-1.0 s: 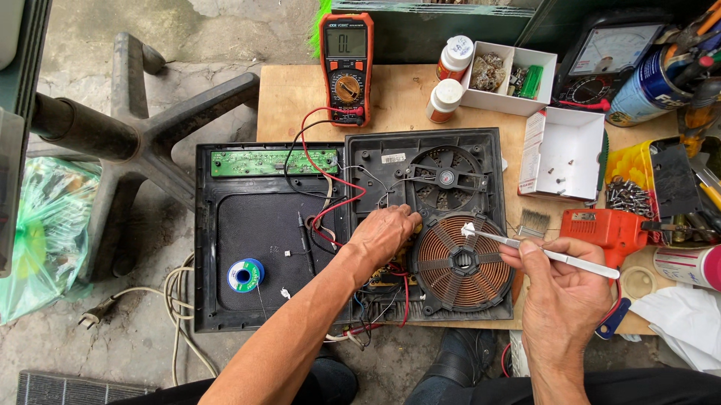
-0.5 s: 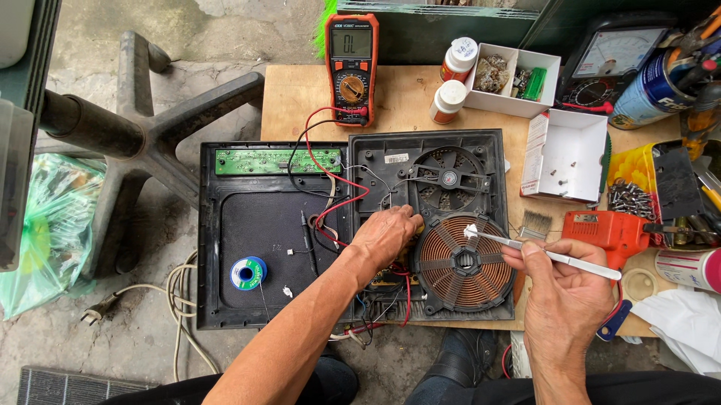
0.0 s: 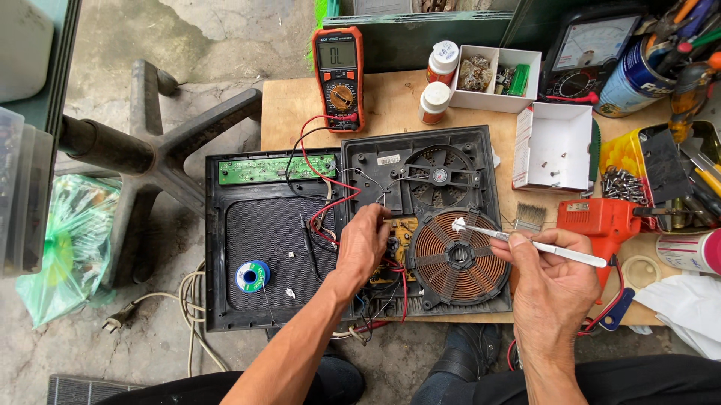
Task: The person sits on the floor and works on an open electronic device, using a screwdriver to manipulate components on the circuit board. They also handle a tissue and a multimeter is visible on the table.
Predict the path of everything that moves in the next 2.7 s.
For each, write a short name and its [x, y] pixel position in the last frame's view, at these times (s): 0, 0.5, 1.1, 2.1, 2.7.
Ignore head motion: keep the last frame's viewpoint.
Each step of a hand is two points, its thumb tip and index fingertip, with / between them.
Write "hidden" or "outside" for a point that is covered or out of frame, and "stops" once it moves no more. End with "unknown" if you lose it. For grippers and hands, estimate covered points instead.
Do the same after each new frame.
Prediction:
metal tweezers with white-coated tip: [532, 244] [538, 249] [537, 254] [464, 265] [448, 266]
red multimeter test lead: [332, 204] [332, 204] [332, 204] [332, 204] [282, 241]
black multimeter test lead: [302, 194] [302, 194] [302, 194] [302, 194] [309, 215]
left hand: [385, 224]/[388, 221] [396, 223]/[387, 226] [396, 227]/[389, 229] [386, 304]/[372, 286] [290, 292]/[287, 284]
right hand: [517, 235]/[537, 237] [522, 239]/[541, 243] [524, 245]/[540, 247] [450, 260]/[462, 261] [438, 264]/[448, 261]

